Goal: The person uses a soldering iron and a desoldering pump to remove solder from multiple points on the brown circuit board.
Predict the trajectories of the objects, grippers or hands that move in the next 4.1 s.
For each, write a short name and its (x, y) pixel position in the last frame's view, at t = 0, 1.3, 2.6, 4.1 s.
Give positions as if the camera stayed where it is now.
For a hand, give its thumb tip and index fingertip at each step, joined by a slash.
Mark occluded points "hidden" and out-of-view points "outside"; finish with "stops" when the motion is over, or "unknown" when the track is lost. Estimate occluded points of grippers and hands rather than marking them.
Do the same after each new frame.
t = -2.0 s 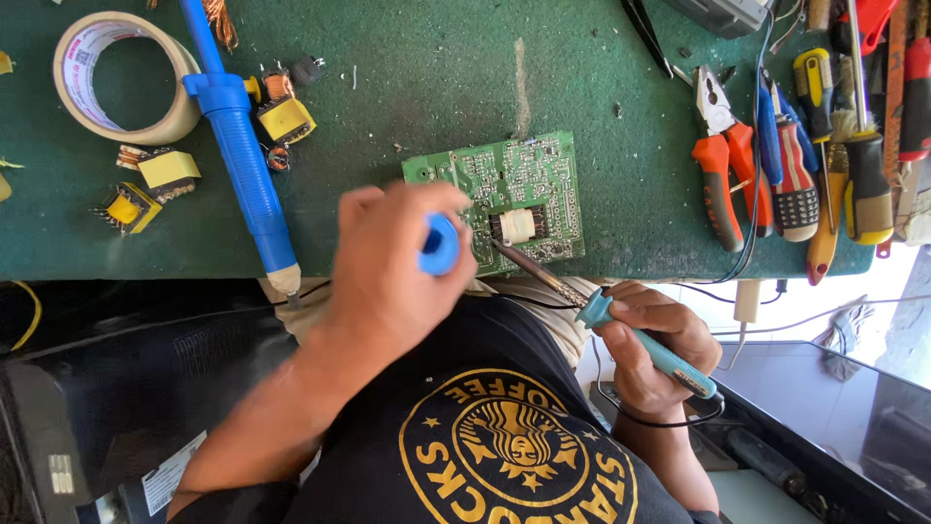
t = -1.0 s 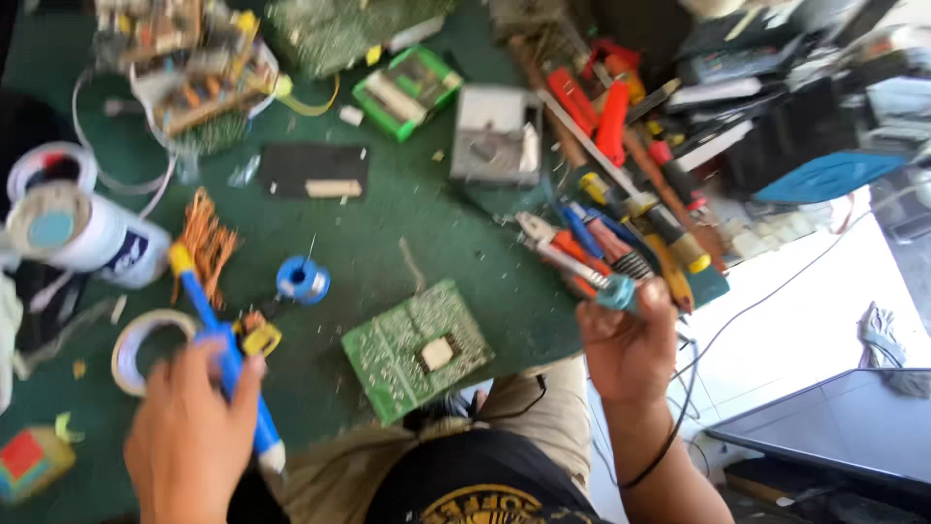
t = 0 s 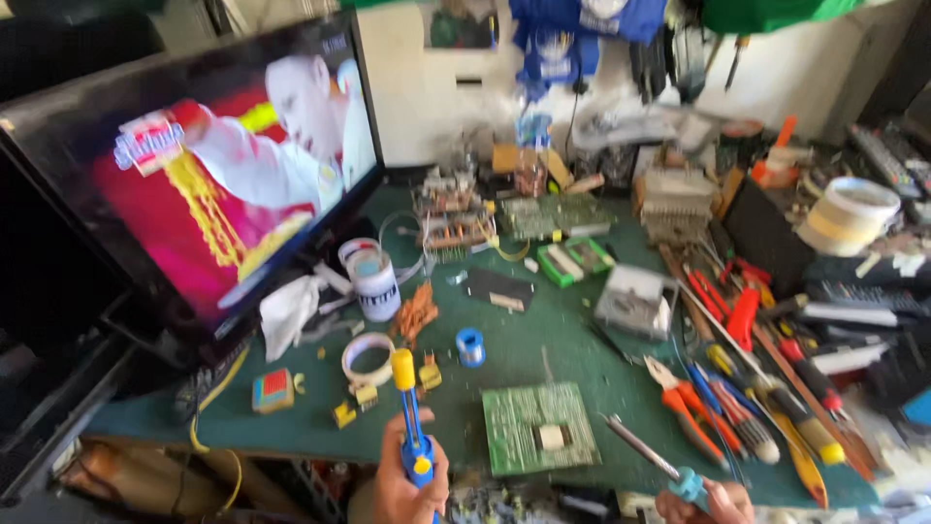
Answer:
light blue soldering iron: (687, 485) (691, 476) (617, 483) (614, 486)
blue and yellow desoldering pump: (417, 454) outside (479, 350) (499, 379)
left hand: (450, 471)/(431, 417) outside/(530, 523) (469, 369)/(484, 343) (511, 402)/(508, 365)
right hand: (718, 494)/(710, 509) (703, 490)/(718, 483) (623, 486)/(634, 489) (621, 490)/(628, 493)

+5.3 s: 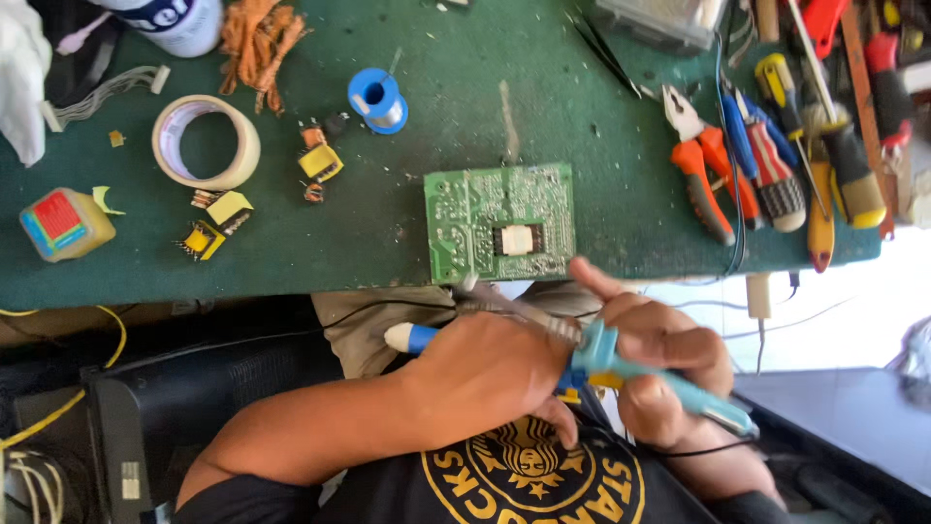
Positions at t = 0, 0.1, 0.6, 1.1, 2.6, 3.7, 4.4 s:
light blue soldering iron: (599, 351) (625, 303) (594, 297) (594, 298) (589, 299) (588, 300) (606, 301)
blue and yellow desoldering pump: (560, 373) (547, 358) (249, 181) (305, 166) (410, 206) (432, 206) (427, 230)
left hand: (579, 444)/(543, 379) (564, 433)/(541, 331) (154, 207)/(270, 143) (267, 245)/(331, 136) (421, 267)/(423, 161) (433, 268)/(443, 159) (458, 240)/(473, 193)
right hand: (648, 388)/(633, 359) (667, 332)/(659, 317) (607, 305)/(617, 310) (603, 305)/(616, 309) (598, 306)/(607, 307) (597, 307)/(605, 309) (616, 307)/(622, 309)

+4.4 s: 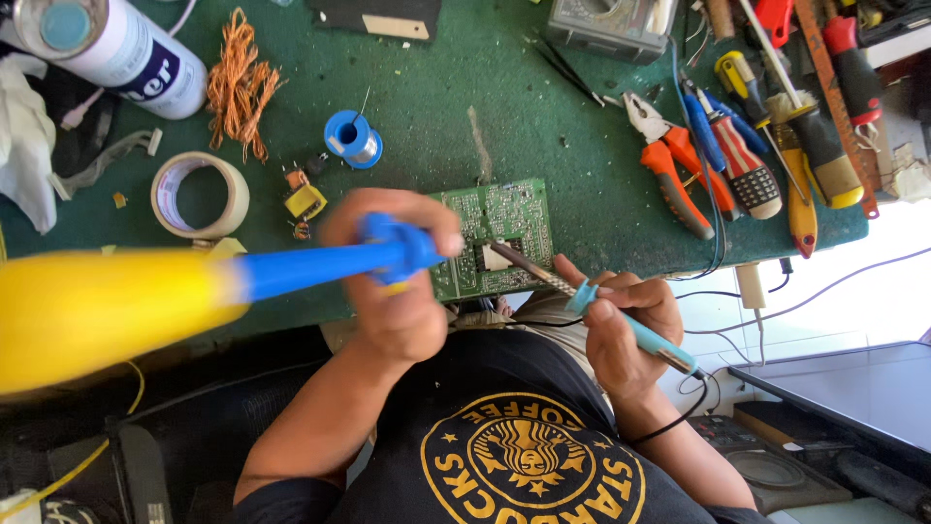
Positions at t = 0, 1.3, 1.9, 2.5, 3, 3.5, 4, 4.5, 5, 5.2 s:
light blue soldering iron: (588, 301) (573, 307) (571, 308) (571, 308) (569, 309) (568, 309) (568, 307) (574, 307) (622, 295) (715, 310)
blue and yellow desoldering pump: (393, 252) (386, 280) (388, 282) (292, 269) (361, 257) (387, 253) (390, 253) (398, 262) (311, 273) (450, 334)
left hand: (421, 259)/(436, 212) (430, 311)/(387, 264) (427, 305)/(390, 260) (305, 299)/(327, 249) (348, 335)/(367, 206) (399, 282)/(396, 207) (389, 315)/(401, 207) (425, 298)/(408, 216) (317, 340)/(315, 223) (483, 391)/(463, 321)
right hand: (597, 306)/(604, 308) (586, 312)/(601, 315) (582, 314)/(598, 318) (581, 314)/(593, 317) (576, 314)/(586, 318) (574, 313)/(587, 318) (575, 312)/(586, 316) (582, 312)/(591, 315) (636, 295)/(651, 311) (762, 328)/(751, 324)

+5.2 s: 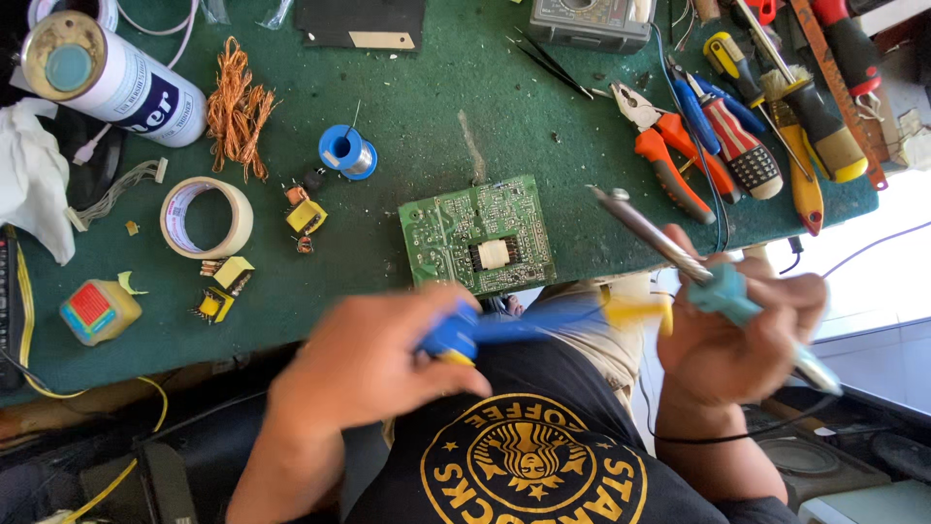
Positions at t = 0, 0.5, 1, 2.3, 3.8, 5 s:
light blue soldering iron: (720, 293) (648, 322) (577, 292) (573, 300) stops
blue and yellow desoldering pump: (454, 333) (556, 365) (398, 282) (395, 279) (286, 286) (358, 257)
left hand: (489, 388)/(467, 320) (586, 446)/(540, 350) (435, 306)/(395, 270) (428, 297)/(394, 265) (270, 361)/(299, 236) (365, 319)/(372, 208)
right hand: (768, 308)/(757, 304) (704, 352)/(707, 335) (589, 300)/(602, 299) (580, 305)/(595, 307) stops

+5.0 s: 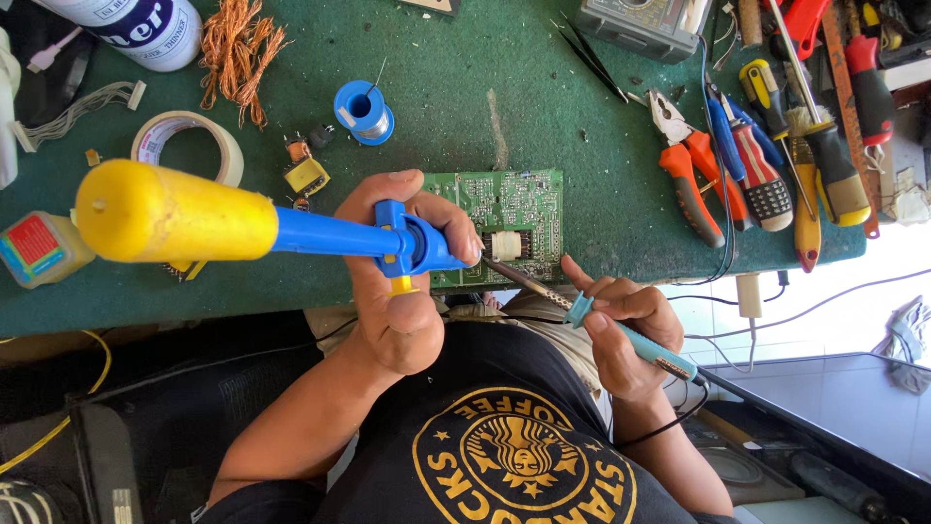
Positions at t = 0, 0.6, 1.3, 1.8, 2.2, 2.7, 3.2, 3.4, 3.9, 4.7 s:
light blue soldering iron: (585, 311) (585, 311) (597, 310) (701, 291) (610, 388) (732, 352) (615, 365) (782, 366) (687, 309) (667, 306)
blue and yellow desoldering pump: (399, 242) (406, 244) (423, 275) (394, 297) (561, 385) (536, 373) (569, 382) (505, 354) (355, 207) (379, 174)
blue spool of solder wire: (364, 112) (364, 112) (364, 112) (364, 112) (364, 112) (364, 112) (364, 112) (364, 112) (364, 112) (347, 101)
left hand: (408, 313)/(413, 188) (416, 315)/(420, 190) (453, 338)/(441, 229) (436, 366)/(416, 267) (573, 469)/(533, 384) (564, 418)/(532, 353) (573, 456)/(565, 337) (521, 420)/(479, 360) (363, 254)/(320, 176) (356, 121)/(345, 82)
right hand: (595, 318)/(605, 320) (596, 317)/(606, 320) (606, 316)/(616, 318) (727, 293)/(722, 302) (662, 434)/(650, 392) (795, 398)/(779, 366) (663, 414)/(657, 369) (833, 441)/(827, 391) (724, 319)/(718, 312) (680, 355)/(677, 325)

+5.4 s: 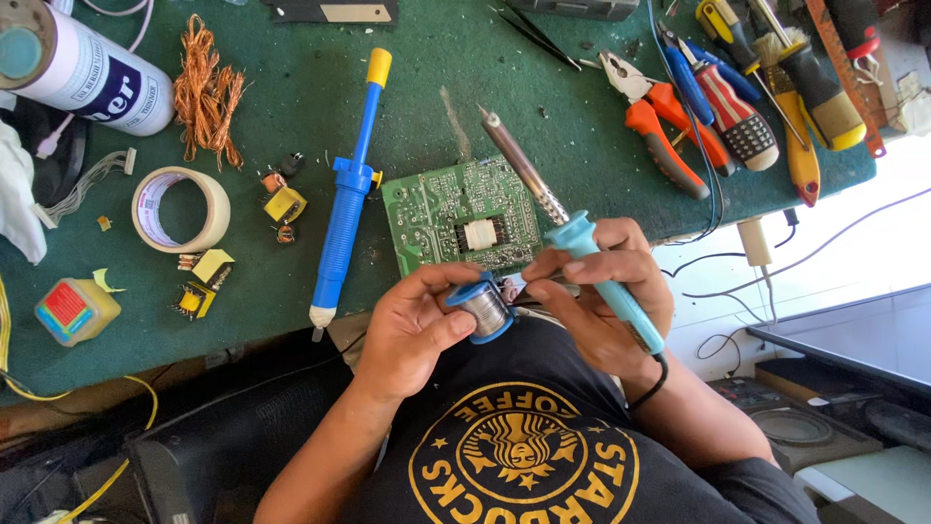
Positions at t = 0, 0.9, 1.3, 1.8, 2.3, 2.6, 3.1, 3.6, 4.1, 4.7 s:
light blue soldering iron: (576, 239) (540, 292) (619, 276) (754, 323) (652, 281) (627, 280) (619, 275) stops
blue spool of solder wire: (482, 309) (495, 341) (442, 314) (385, 280) (440, 265) (439, 260) stops
left hand: (471, 320)/(468, 274) (509, 347)/(501, 309) (441, 322)/(443, 304) (387, 278)/(379, 268) (471, 270)/(439, 256) (468, 254)/(440, 245) (471, 249)/(441, 239) (473, 248)/(442, 240) (472, 249)/(440, 240) (478, 252)/(446, 244)
right hand: (534, 289)/(570, 270) (522, 337)/(542, 331) (585, 295)/(610, 316) (769, 337)/(795, 355) (665, 293)/(682, 289) (641, 290)/(651, 282) (630, 286)/(641, 279) stops

